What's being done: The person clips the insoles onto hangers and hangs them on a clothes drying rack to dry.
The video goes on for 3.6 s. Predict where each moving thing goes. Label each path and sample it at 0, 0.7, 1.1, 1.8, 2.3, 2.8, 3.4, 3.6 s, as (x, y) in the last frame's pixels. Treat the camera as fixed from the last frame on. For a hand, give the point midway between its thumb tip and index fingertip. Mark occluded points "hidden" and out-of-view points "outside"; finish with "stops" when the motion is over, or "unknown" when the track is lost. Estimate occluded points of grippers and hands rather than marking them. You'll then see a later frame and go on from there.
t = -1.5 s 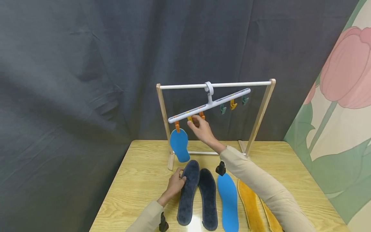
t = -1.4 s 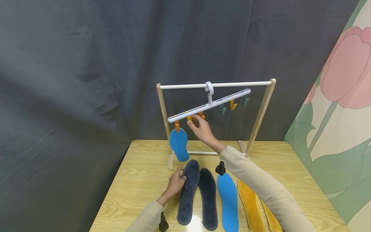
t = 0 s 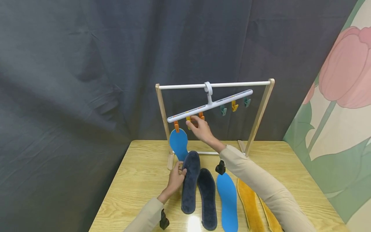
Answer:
dark navy fleece insole: (190, 182) (192, 178) (191, 174) (191, 169) (191, 166) (192, 162) (193, 160) (193, 159)
left hand: (190, 166) (190, 163) (190, 160) (188, 157) (187, 154) (188, 151) (189, 149) (189, 148)

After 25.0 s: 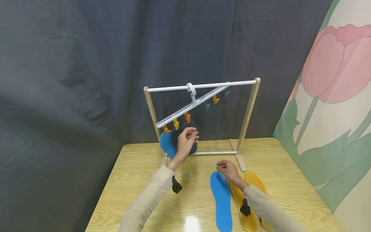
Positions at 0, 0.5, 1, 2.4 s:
left hand: (200, 131) (206, 119) (210, 113) (216, 110)
right hand: (221, 166) (223, 169) (222, 172) (223, 178)

